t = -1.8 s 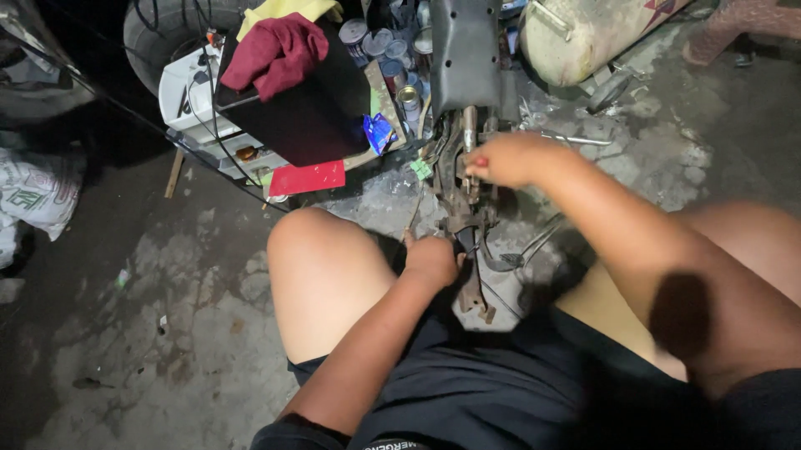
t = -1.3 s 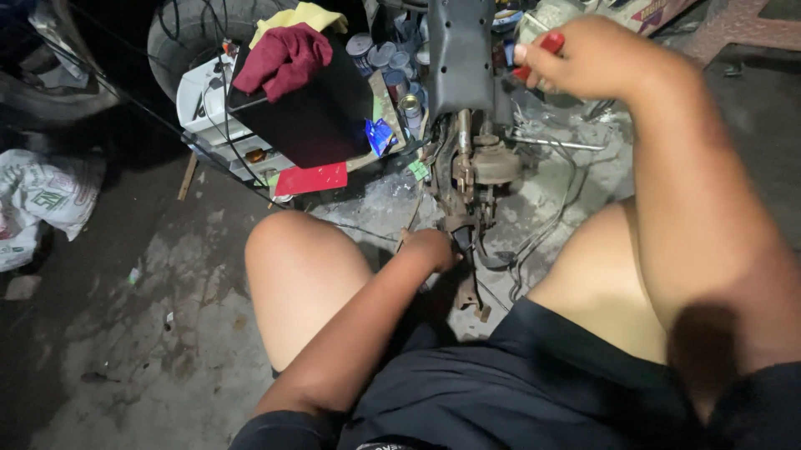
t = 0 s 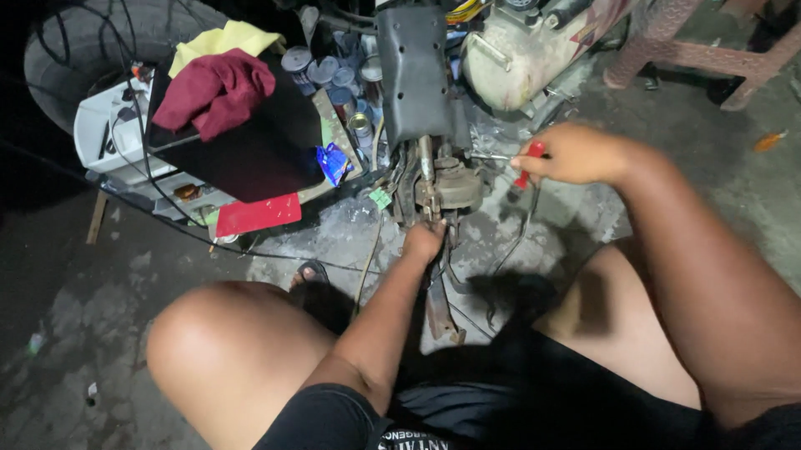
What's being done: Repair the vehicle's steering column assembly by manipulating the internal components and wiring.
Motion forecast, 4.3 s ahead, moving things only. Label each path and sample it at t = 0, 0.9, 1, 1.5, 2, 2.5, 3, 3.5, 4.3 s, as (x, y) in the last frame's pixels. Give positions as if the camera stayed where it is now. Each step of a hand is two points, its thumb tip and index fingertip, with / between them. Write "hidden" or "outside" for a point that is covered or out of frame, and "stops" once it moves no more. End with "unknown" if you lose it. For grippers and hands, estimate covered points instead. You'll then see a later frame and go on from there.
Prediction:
red-handled pliers: (529, 164) (441, 197) (442, 199) (441, 199) (438, 195) (442, 185) (443, 198) (443, 209) (440, 193)
right hand: (519, 166)/(519, 175) (430, 197)/(435, 202) (434, 199)/(443, 215) (432, 195)/(438, 209) (436, 189)/(441, 204) (435, 184)/(439, 194) (430, 199)/(443, 212) (441, 205)/(447, 220) (433, 189)/(440, 202)

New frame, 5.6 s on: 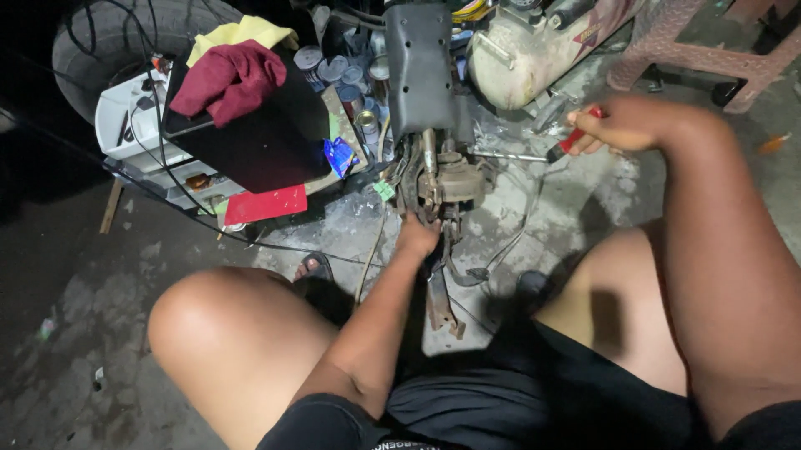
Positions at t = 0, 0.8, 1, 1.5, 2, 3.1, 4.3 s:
red-handled pliers: (572, 138) (569, 121) (554, 123) (508, 146) (454, 138) hidden (532, 204)
left hand: (438, 222)/(408, 208) (477, 210)/(448, 187) (487, 200)/(454, 172) (417, 174)/(396, 158) (434, 183)/(416, 169) (390, 245)/(378, 213) (417, 262)/(408, 218)
right hand: (565, 119)/(573, 146) (559, 106)/(559, 135) (550, 105)/(546, 128) (497, 135)/(504, 159) (459, 138)/(446, 140) (468, 143)/(453, 153) (526, 215)/(520, 205)

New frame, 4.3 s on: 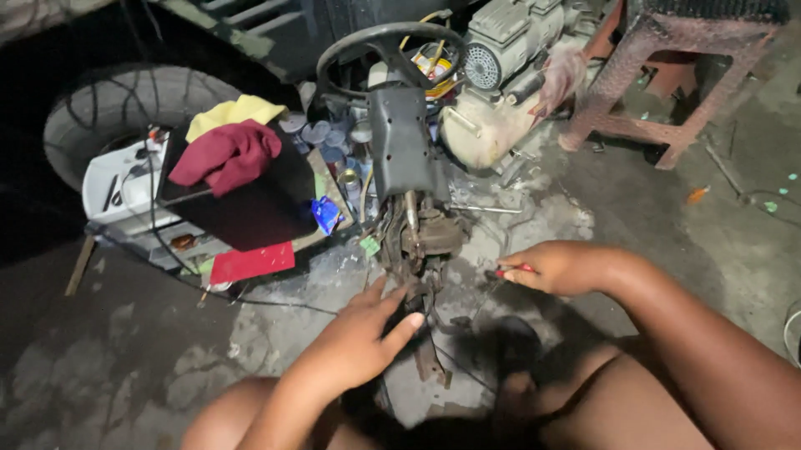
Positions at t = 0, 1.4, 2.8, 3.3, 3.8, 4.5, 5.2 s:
red-handled pliers: (511, 270) (484, 252) (443, 268) (435, 259) (427, 251) (422, 243) (431, 248)
left hand: (419, 320)/(408, 283) (427, 289)/(418, 296) (434, 287)/(426, 284) (436, 282)/(423, 287) (433, 280)/(422, 285) (432, 277)/(418, 289) (433, 277)/(421, 274)
right hand: (507, 279)/(501, 270) (476, 249)/(501, 255) (440, 259)/(444, 273) (441, 253)/(439, 264) (427, 245)/(434, 257) (421, 246)/(428, 251) (434, 255)/(450, 254)

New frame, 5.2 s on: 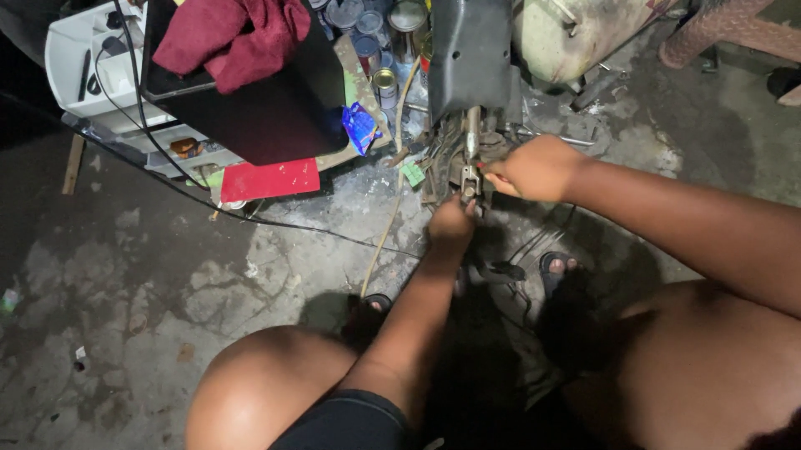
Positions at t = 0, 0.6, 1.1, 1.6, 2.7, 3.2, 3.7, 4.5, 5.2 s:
red-handled pliers: (489, 171) (488, 173) (508, 181) (477, 175) (491, 176) (490, 176) (489, 173) (487, 174) (523, 176)
left hand: (474, 200)/(458, 194) (471, 200)/(462, 197) (481, 196)/(469, 192) (483, 203)/(472, 204) (482, 202)/(477, 206) (481, 201)/(466, 212) stops
right hand: (493, 183)/(513, 181) (498, 186)/(486, 175) (513, 188)/(532, 186) (485, 190)/(478, 179) (500, 186)/(502, 176) (496, 188)/(511, 185) (500, 185)/(508, 183) (492, 189)/(506, 183) (523, 181)/(549, 183)

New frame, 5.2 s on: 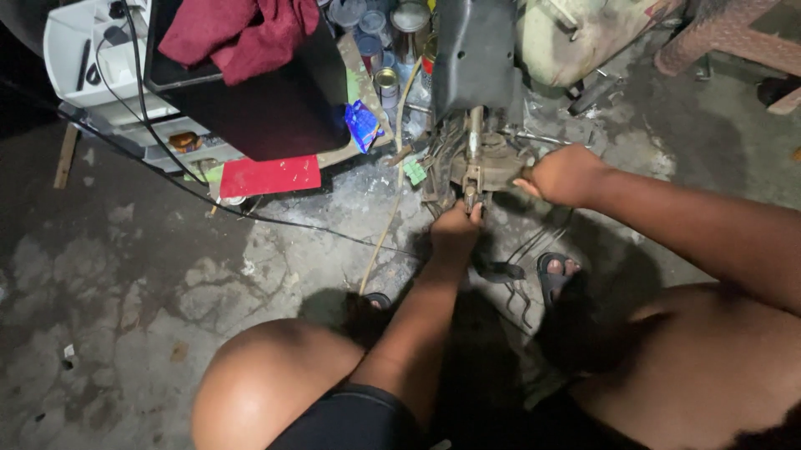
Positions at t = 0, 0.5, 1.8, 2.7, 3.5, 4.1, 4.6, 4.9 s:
red-handled pliers: (524, 177) (529, 219) (511, 178) (498, 174) (496, 172) (522, 162) (506, 162) (483, 175)
right hand: (524, 182)/(550, 185) (532, 228)/(552, 230) (513, 187)/(501, 180) (510, 187)/(485, 169) (506, 182)/(495, 173) (514, 172)/(531, 178) (496, 171)/(523, 177) (491, 185)/(476, 175)

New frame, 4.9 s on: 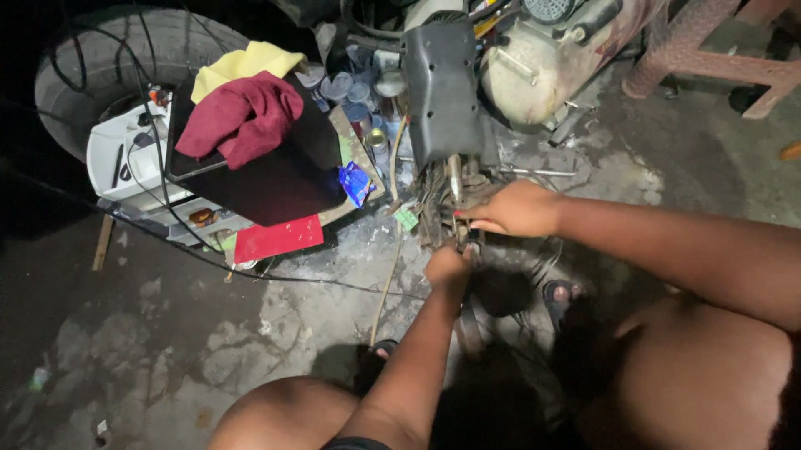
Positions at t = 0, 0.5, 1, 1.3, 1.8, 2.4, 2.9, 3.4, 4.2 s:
red-handled pliers: (464, 216) (480, 215) (488, 217) (477, 214) (483, 217) (486, 220) (485, 221) (485, 216) (471, 215)
left hand: (469, 246)/(457, 249) (469, 242)/(459, 246) (476, 239)/(475, 243) (471, 239)/(474, 238) (472, 245)/(466, 255) (472, 243)/(462, 250) (478, 231)/(451, 234) (473, 227)/(457, 228) (482, 240)/(455, 239)
right hand: (473, 225)/(460, 217) (484, 224)/(485, 220) (485, 222)/(508, 222) (484, 225)/(485, 217) (490, 233)/(484, 221) (501, 245)/(480, 226) (498, 243)/(482, 226) (500, 229)/(479, 214) (484, 228)/(465, 217)

